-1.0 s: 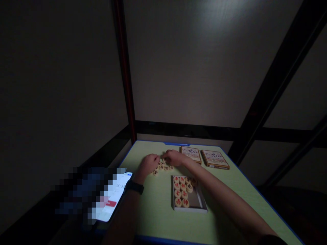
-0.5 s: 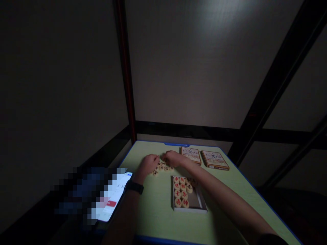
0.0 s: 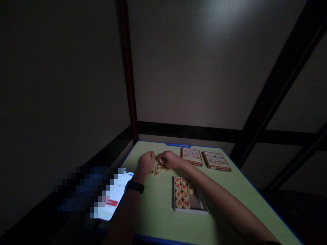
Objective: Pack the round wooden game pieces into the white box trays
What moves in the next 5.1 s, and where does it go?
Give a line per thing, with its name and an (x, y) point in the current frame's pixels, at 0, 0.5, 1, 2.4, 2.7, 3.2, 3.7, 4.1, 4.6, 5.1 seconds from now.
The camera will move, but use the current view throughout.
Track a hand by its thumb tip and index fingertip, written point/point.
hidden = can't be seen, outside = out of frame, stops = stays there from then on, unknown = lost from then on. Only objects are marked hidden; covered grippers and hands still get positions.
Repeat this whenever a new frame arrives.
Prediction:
round wooden piece with black character: (161, 161) (158, 159) (175, 160) (185, 167) (185, 167) (188, 170) (195, 188) (195, 190) hidden hidden
round wooden piece with black character: hidden hidden (172, 163) (180, 167) (180, 167) (181, 166) (181, 168) stops
left hand: (152, 153)/(154, 156) (152, 152)/(155, 156) (176, 156)/(175, 162) (181, 172)/(180, 164) (182, 172)/(180, 165) (182, 172)/(182, 164) (183, 170)/(182, 165) (183, 171)/(183, 166) stops
right hand: (164, 163)/(159, 162) (160, 164)/(156, 161) (178, 163)/(173, 157) (182, 171)/(183, 168) (183, 171)/(185, 169) (186, 175)/(187, 170) (198, 196)/(197, 191) (199, 197)/(199, 192) (201, 193)/(200, 192) (202, 190)/(199, 189)

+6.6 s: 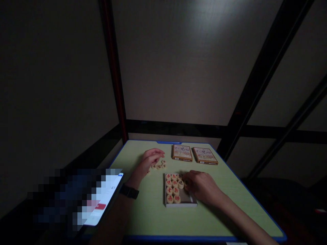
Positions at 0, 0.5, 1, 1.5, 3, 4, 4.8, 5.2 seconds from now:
round wooden piece with black character: hidden hidden hidden hidden (174, 170) (177, 164) (184, 195) (182, 195)
round wooden piece with black character: (156, 163) (156, 163) (156, 163) (153, 160) hidden hidden (194, 176) (194, 176)
left hand: (163, 155)/(163, 154) (148, 154)/(147, 158) (147, 156)/(147, 161) (147, 160)/(145, 161) (176, 175)/(177, 170) (178, 162)/(174, 161) (176, 164)/(172, 161) (175, 165)/(172, 162)
right hand: (190, 187)/(184, 182) (189, 185)/(184, 180) (163, 161)/(158, 161) (155, 161)/(153, 164) (193, 177)/(191, 179) (179, 167)/(174, 161) (187, 197)/(182, 197) (186, 197)/(183, 197)

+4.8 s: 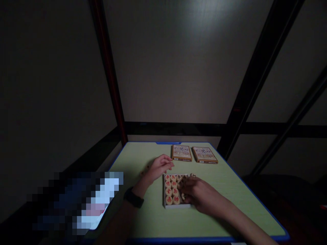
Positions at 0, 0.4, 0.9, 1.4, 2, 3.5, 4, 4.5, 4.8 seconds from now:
round wooden piece with black character: (194, 176) (194, 176) (194, 176) (194, 176) (193, 171) (180, 181) (181, 191) stops
round wooden piece with black character: hidden hidden hidden hidden hidden hidden (149, 167) (153, 165) (156, 163)
left hand: (174, 164)/(170, 162) (174, 166)/(171, 163) (174, 167)/(172, 165) (167, 159)/(166, 159) (154, 158)/(156, 157) (153, 160)/(153, 157) (154, 175)/(153, 166) (158, 170)/(157, 163) (163, 169)/(166, 166)
right hand: (186, 198)/(181, 198) (186, 197)/(182, 197) (185, 194)/(182, 194) (204, 181)/(196, 176) (193, 174)/(189, 178) (184, 180)/(177, 180) (169, 165)/(160, 164) (170, 165)/(165, 164) (171, 163)/(167, 164)

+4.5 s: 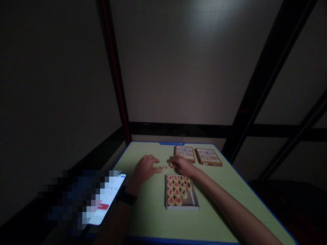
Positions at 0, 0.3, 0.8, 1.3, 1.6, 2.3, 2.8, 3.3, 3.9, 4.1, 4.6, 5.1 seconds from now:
round wooden piece with black character: (171, 164) (172, 162) (172, 157) (167, 160) (167, 161) (188, 193) (190, 194) hidden hidden hidden hidden hidden
round wooden piece with black character: (156, 165) (159, 164) (164, 161) (165, 162) (166, 162) (188, 191) (191, 192) hidden hidden hidden hidden (191, 193)
left hand: (161, 171)/(160, 164) (166, 170)/(169, 167) (167, 164)/(167, 161) unknown
right hand: (174, 166)/(168, 165) (174, 164)/(171, 165) (174, 159)/(169, 158) (169, 162)/(165, 161) (168, 164)/(164, 162) (193, 195)/(187, 194) (199, 195)/(192, 193) (196, 197)/(187, 195) (193, 196)/(184, 189) (193, 195)/(185, 188) (194, 195)/(186, 191) (167, 171)/(161, 166)

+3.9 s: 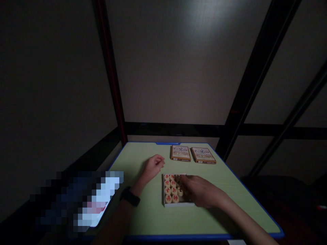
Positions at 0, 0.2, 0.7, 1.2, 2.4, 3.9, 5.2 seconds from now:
left hand: (164, 162)/(163, 161) (163, 161)/(162, 160) (152, 154)/(152, 153) (149, 176)/(151, 166) (152, 171)/(153, 168) (149, 172)/(151, 168) (155, 170)/(153, 168)
right hand: (189, 193)/(181, 186) (189, 192)/(182, 186) (189, 192)/(182, 188) (164, 170)/(158, 165) (160, 169)/(155, 168) (163, 167)/(158, 168) (166, 170)/(165, 168)

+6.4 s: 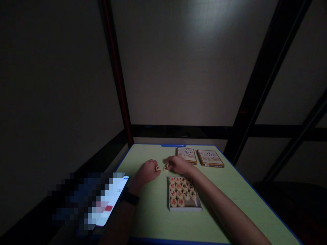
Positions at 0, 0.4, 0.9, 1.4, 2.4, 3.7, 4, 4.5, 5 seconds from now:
round wooden piece with black character: (168, 165) (171, 167) hidden hidden (188, 203) hidden hidden hidden hidden
round wooden piece with black character: (165, 169) (165, 169) (166, 168) (170, 167) (170, 167) (187, 200) stops
round wooden piece with black character: (158, 169) (158, 170) (158, 170) (158, 170) (158, 170) (158, 170) (158, 170) (158, 170) (168, 169)
left hand: (157, 170)/(157, 170) (153, 164)/(153, 165) (154, 166)/(153, 166) (154, 165)/(153, 165) (155, 165)/(154, 165) (155, 164)/(153, 165) (155, 163)/(153, 164) (152, 158)/(155, 156) (157, 160)/(160, 159)

